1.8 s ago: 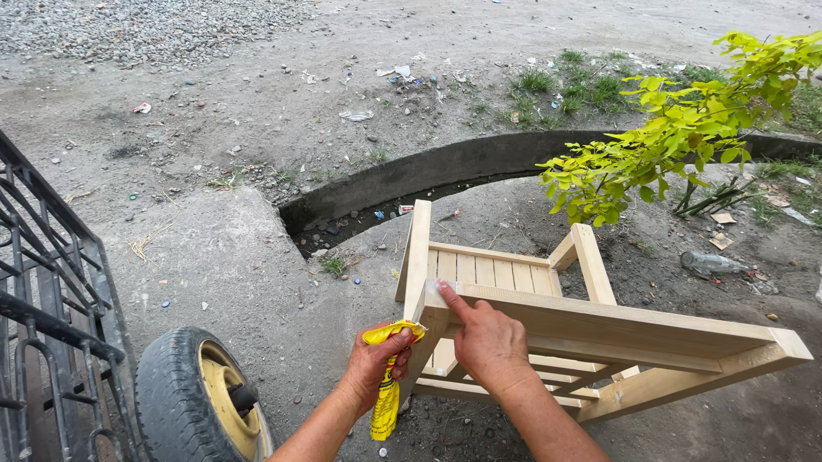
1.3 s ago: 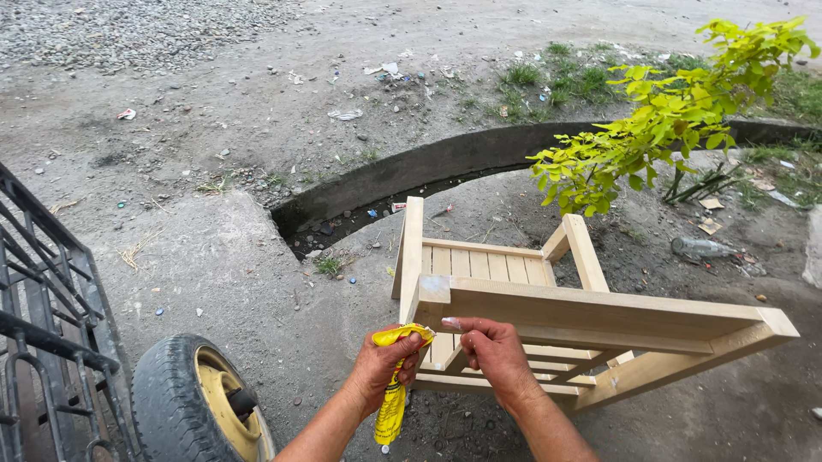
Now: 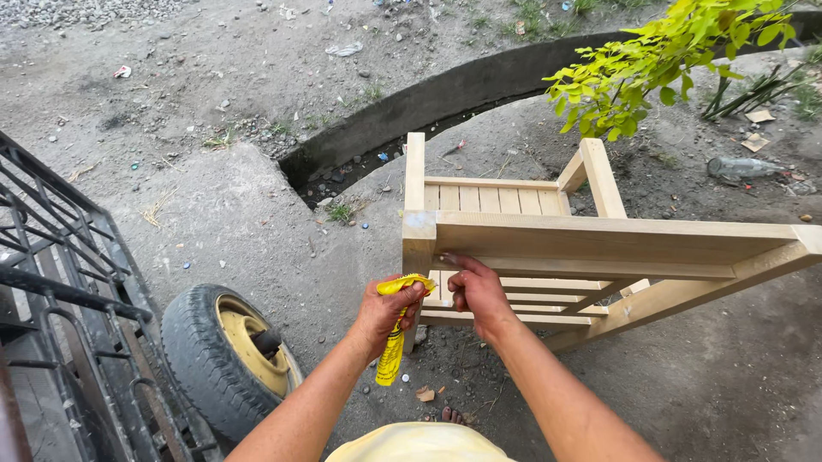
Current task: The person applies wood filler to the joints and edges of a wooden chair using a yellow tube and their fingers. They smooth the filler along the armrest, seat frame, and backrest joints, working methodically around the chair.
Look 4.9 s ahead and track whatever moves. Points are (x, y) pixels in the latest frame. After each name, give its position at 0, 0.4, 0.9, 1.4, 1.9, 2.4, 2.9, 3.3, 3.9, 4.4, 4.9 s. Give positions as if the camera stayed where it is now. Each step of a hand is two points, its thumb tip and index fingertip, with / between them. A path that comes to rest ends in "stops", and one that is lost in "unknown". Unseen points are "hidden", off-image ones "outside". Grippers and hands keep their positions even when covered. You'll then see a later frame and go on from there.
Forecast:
right hand: (456, 279)/(444, 259) (433, 296)/(434, 263) (454, 279)/(443, 260) (444, 284)/(433, 262) (444, 285)/(442, 257) (446, 289)/(432, 264) (455, 289)/(437, 258) (447, 288)/(437, 261) (450, 291)/(435, 282) (449, 294)/(435, 283) (444, 280)/(435, 278)

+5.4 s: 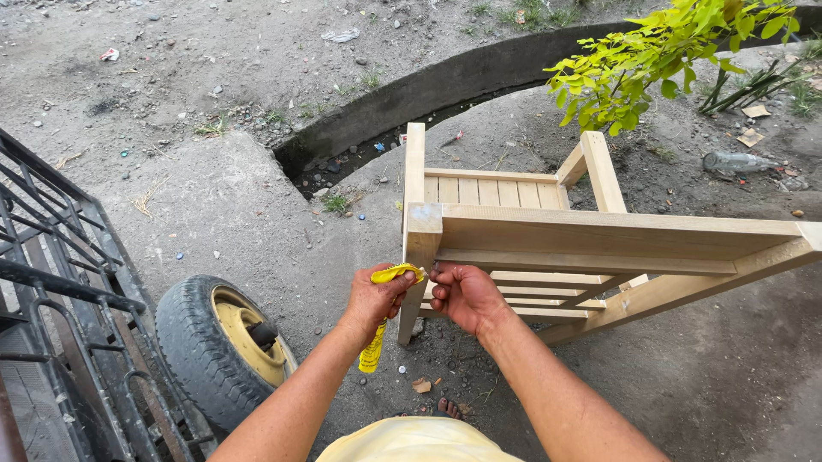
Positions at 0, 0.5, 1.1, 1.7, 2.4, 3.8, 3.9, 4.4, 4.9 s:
yellow tube of wood filler: (381, 321) (380, 321) (380, 319) (396, 317) (416, 315) (534, 299) (546, 297) (578, 295) (576, 282)
left hand: (413, 275)/(411, 281) (413, 274)/(413, 278) (413, 274)/(413, 279) (433, 272)/(430, 280) (454, 274)/(452, 277) (590, 273)/(587, 274) (606, 273)/(601, 275) (650, 278)/(639, 280) (648, 271)/(636, 272)
right hand: (441, 276)/(436, 272) (451, 279)/(440, 261) (443, 292)/(436, 270) (464, 280)/(452, 262) (488, 288)/(477, 278) (673, 293)/(683, 273) (688, 293)/(700, 273) (706, 280)/(716, 267) (721, 268)/(720, 259)

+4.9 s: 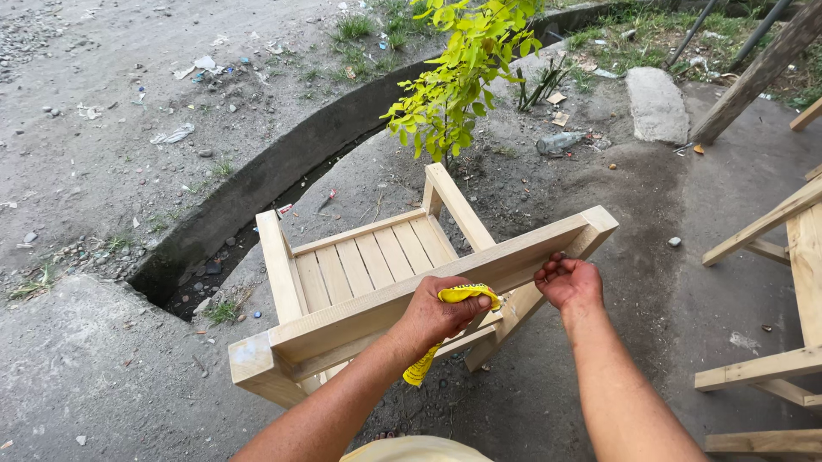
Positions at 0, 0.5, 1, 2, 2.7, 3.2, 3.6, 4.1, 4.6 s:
yellow tube of wood filler: (439, 338) (442, 335) (446, 337) (456, 326) (473, 331) (474, 332) (483, 328) stops
left hand: (492, 303)/(487, 303) (495, 301)/(491, 303) (499, 305)/(497, 306) (503, 287)/(502, 289) (514, 291)/(512, 299) (520, 291)/(518, 302) (531, 293)/(527, 303) (531, 291)/(528, 299) (534, 295)/(531, 305)
right hand: (561, 257)/(557, 250) (551, 260)/(554, 253) (558, 257)/(562, 249) (553, 275)/(544, 252) (551, 313)/(539, 300) (563, 297)/(564, 273) (553, 281)/(554, 268) (547, 272)/(550, 262) (547, 266)/(555, 256)

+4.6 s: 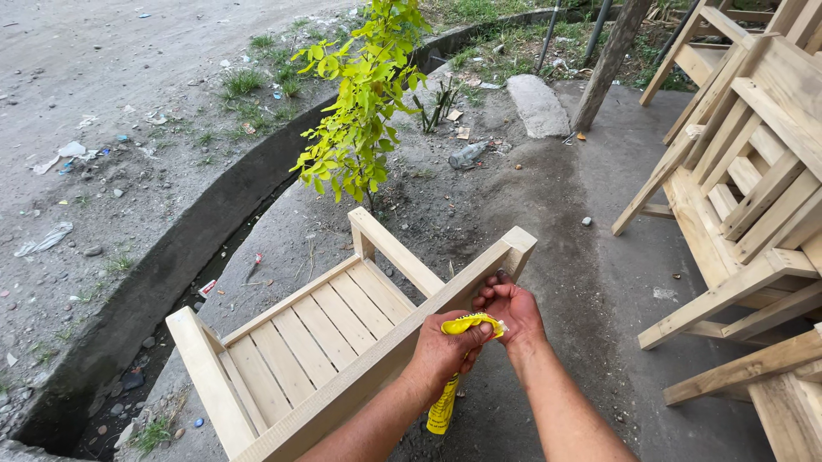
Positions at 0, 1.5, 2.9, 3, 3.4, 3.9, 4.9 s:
yellow tube of wood filler: (455, 373) (480, 373) (459, 375) (459, 376) (461, 381) (464, 374) (481, 362)
left hand: (491, 325)/(491, 334) (498, 317)/(498, 324) (483, 322)/(484, 333) (484, 323)/(484, 335) (489, 327)/(488, 337) (488, 319)/(488, 331) (505, 307)/(503, 315)
right hand: (493, 285)/(497, 273) (532, 329)/(519, 314) (503, 278)/(503, 267) (503, 279)/(504, 266) (508, 273)/(507, 257) (514, 268)/(509, 250) (535, 316)/(528, 304)

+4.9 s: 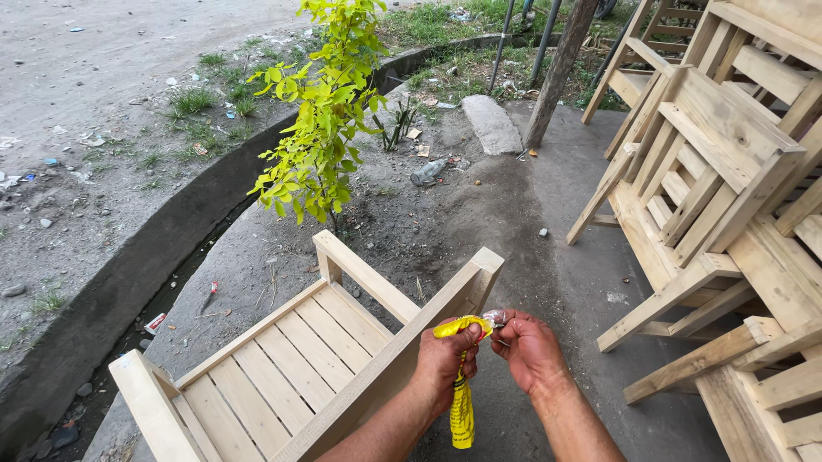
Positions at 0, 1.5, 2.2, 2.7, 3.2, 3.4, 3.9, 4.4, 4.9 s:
yellow tube of wood filler: (460, 380) (444, 377) (451, 375) (455, 386) (449, 393) (442, 401) (436, 404) (433, 405) (439, 414)
left hand: (479, 324)/(478, 333) (466, 321)/(466, 331) (471, 320)/(470, 329) (473, 332)/(473, 336) (468, 339)/(468, 345) (463, 344)/(462, 352) (459, 348)/(460, 355) (459, 350)/(459, 358) (459, 356)/(458, 364)
right hand: (505, 329)/(499, 319) (479, 293)/(478, 269) (494, 339)/(491, 324) (497, 348)/(491, 333) (498, 348)/(497, 333) (494, 335)/(489, 315) (474, 325)/(467, 301) (472, 326)/(467, 298) (465, 329)/(459, 303)

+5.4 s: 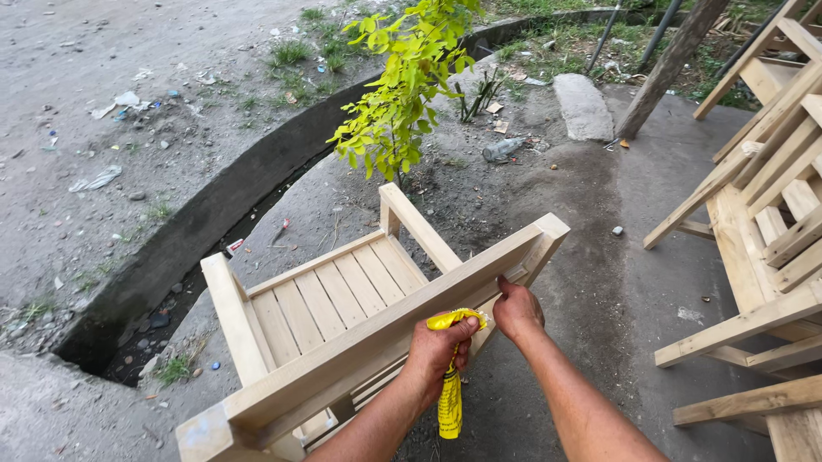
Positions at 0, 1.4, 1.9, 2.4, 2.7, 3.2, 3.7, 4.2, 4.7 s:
yellow tube of wood filler: (452, 371) (366, 435) (359, 441) (362, 436) (367, 427) (371, 419) (362, 431) (350, 446) (339, 461)
left hand: (478, 319)/(478, 326) (391, 371)/(390, 384) (383, 377)/(384, 385) (387, 373)/(386, 383) (393, 366)/(393, 376) (396, 359)/(396, 372) (390, 370)/(391, 382) (381, 385)/(382, 392) (373, 400)/(374, 411)
right hand: (502, 293)/(498, 275) (436, 371)/(426, 359) (425, 383)/(415, 369) (435, 379)/(427, 360) (467, 334)/(465, 311) (467, 317)/(475, 286) (461, 324)/(473, 288) (438, 333)/(454, 298) (418, 347)/(435, 310)

